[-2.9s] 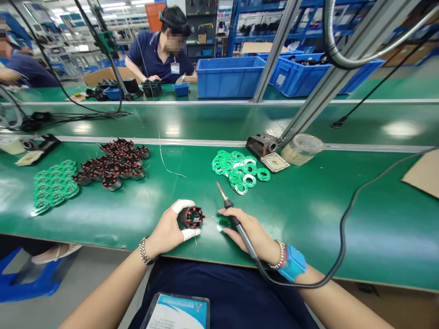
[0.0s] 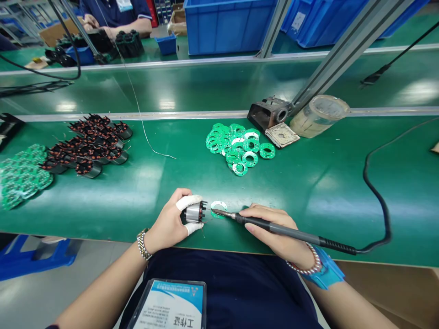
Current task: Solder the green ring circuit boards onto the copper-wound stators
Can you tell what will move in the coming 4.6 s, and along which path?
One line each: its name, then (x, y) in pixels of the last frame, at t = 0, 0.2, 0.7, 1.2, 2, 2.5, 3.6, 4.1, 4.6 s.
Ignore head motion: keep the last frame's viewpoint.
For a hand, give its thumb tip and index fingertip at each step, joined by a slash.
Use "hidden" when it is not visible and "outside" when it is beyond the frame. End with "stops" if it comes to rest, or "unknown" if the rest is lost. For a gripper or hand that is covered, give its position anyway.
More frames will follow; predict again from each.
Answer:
black soldering iron: (271, 227) (271, 226) (272, 229) (274, 229) (355, 142) (272, 220) (262, 220) (262, 219) (265, 215)
copper-wound stator: (193, 213) (194, 212) (194, 213) (195, 212) (195, 212) (198, 207) (207, 208) stops
green ring circuit board: (219, 209) (219, 209) (219, 209) (219, 209) (219, 209) (228, 210) (231, 204) (235, 203) (233, 215)
left hand: (200, 221)/(202, 199) (200, 220)/(202, 198) (201, 220)/(203, 199) (200, 220)/(202, 198) (197, 218)/(202, 199) (205, 219)/(202, 196) (195, 223)/(201, 224) (184, 213)/(187, 192) (213, 222)/(209, 194)
right hand: (246, 219)/(239, 217) (245, 219)/(239, 217) (246, 221)/(239, 219) (248, 222)/(240, 219) (341, 123)/(341, 116) (254, 208)/(247, 199) (234, 206)/(234, 196) (235, 203)/(235, 191) (233, 210)/(237, 191)

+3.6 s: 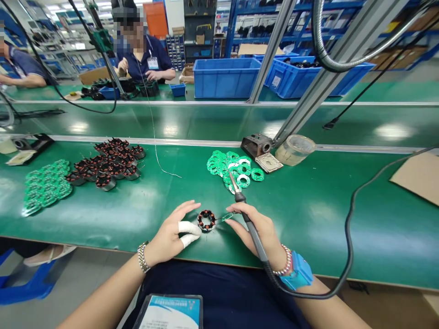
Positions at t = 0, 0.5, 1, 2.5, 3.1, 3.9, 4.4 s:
black soldering iron: (252, 228) (252, 228) (253, 224) (224, 231) (223, 228) (225, 230) (245, 248)
green ring circuit board: (227, 217) (231, 216) (229, 226) (210, 223) stops
left hand: (196, 234)/(202, 235) (187, 225)/(190, 207) (212, 236)/(209, 210) (207, 233)/(207, 210) (203, 230)/(206, 211) (210, 233)/(207, 209) (205, 236)/(207, 209)
right hand: (230, 218)/(230, 208) (230, 215)/(230, 204) (228, 220)/(232, 205) (208, 232)/(202, 215) (209, 225)/(206, 210) (207, 231)/(209, 216) (229, 236)/(226, 232)

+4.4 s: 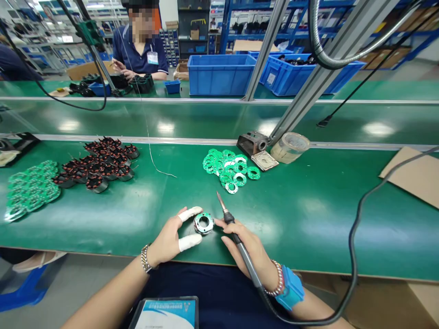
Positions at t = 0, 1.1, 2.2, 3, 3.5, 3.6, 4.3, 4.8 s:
black soldering iron: (241, 249) (235, 234) (255, 246) (254, 248) (230, 233) (231, 234) (223, 235) (227, 237)
left hand: (202, 237)/(203, 209) (196, 223)/(195, 224) (201, 220)/(196, 222) (200, 220)/(196, 222) (196, 219)/(196, 221) (196, 229)/(199, 228) (203, 227)/(198, 230) (201, 224)/(197, 229)
right hand: (226, 236)/(222, 233) (215, 228)/(215, 215) (233, 235)/(224, 226) (232, 237)/(221, 232) (209, 231)/(203, 215) (208, 230)/(203, 214) (205, 223)/(200, 217) (208, 224)/(204, 221)

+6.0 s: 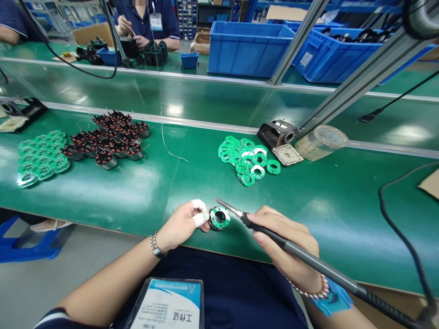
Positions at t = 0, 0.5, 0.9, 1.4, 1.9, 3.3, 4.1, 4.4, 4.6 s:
black soldering iron: (287, 246) (245, 230) (244, 235) (236, 231) (269, 251) (308, 256) (290, 266) (281, 264) (278, 263)
thin silver solder wire: (163, 140) (163, 140) (163, 140) (163, 140) (163, 140) (163, 140) (175, 166) stops
left hand: (212, 214)/(207, 217) (206, 221)/(209, 221) (216, 227)/(214, 227) (217, 219)/(211, 222) (214, 215)/(209, 219) (200, 193)/(200, 194) (198, 203)/(198, 207) (199, 210)/(200, 214) (199, 209)/(200, 214)
right hand: (252, 228)/(245, 219) (224, 221)/(216, 211) (222, 225)/(223, 209) (219, 214)/(213, 212) (243, 231)/(236, 223) (277, 236)/(266, 229) (260, 245)/(248, 239) (251, 243)/(239, 238) (249, 243)/(238, 238)

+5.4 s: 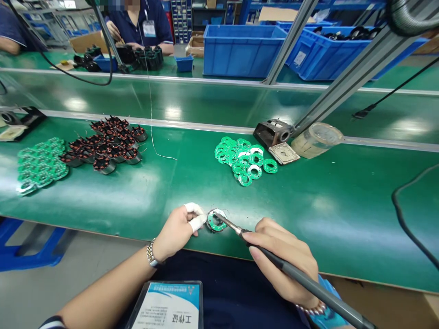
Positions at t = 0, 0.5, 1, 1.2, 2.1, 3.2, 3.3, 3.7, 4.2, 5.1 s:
black soldering iron: (285, 267) (278, 262) (279, 262) (299, 259) (241, 234) (236, 233) (237, 234) (245, 231) (243, 233) (248, 236)
copper-wound stator: (216, 221) (216, 220) (216, 221) (218, 220) (217, 223) (216, 222) (217, 222) (219, 221) (220, 220) (223, 227)
green ring circuit board: (217, 219) (216, 218) (216, 219) (219, 218) (218, 221) (218, 220) (218, 220) (221, 219) (222, 217) (225, 225)
left hand: (209, 215)/(205, 221) (209, 216)/(204, 221) (208, 215)/(204, 220) (208, 216)/(204, 221) (209, 216)/(206, 213) (204, 218)/(207, 218) (205, 223)/(211, 215) (201, 225)/(207, 213) (206, 219)/(208, 218) (207, 226)/(214, 218)
right hand: (253, 245)/(241, 239) (248, 241)/(236, 237) (250, 242)/(237, 237) (266, 240)/(254, 233) (220, 233)/(222, 211) (217, 226)/(218, 212) (217, 226)/(217, 212) (221, 226)/(221, 210) (220, 225)/(220, 211) (225, 235)/(225, 217)

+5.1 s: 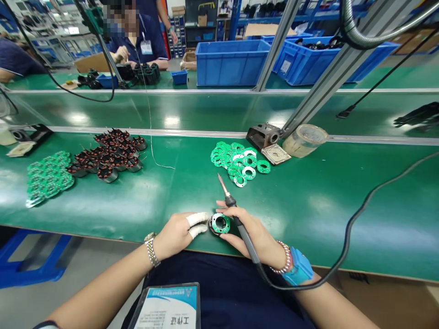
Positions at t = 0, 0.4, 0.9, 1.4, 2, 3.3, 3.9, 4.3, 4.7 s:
black soldering iron: (244, 233) (243, 235) (235, 233) (248, 182) (254, 182) (240, 231) (265, 242) (274, 243) (269, 241)
copper-wound stator: (219, 225) (219, 225) (210, 225) (188, 147) stops
green ring circuit board: (220, 223) (220, 223) (214, 220) (188, 141) stops
copper-wound stator: hidden hidden (133, 165) (133, 165) (156, 182) (193, 220) (199, 226) (202, 226) (204, 225)
green ring circuit board: hidden hidden hidden hidden (245, 180) (221, 220) stops
left hand: (206, 227)/(212, 218) (208, 221)/(209, 223) (212, 232)/(209, 205) (182, 176)/(176, 155) (152, 187)/(156, 182) (197, 230)/(193, 205) (198, 232)/(207, 215) (199, 232)/(211, 215) (201, 233)/(212, 214)
right hand: (222, 233)/(221, 216) (222, 233)/(220, 216) (217, 228)/(220, 211) (239, 183)/(235, 172) (244, 184)/(242, 172) (223, 221)/(220, 214) (242, 227)/(236, 226) (251, 232)/(244, 230) (248, 230)/(241, 228)

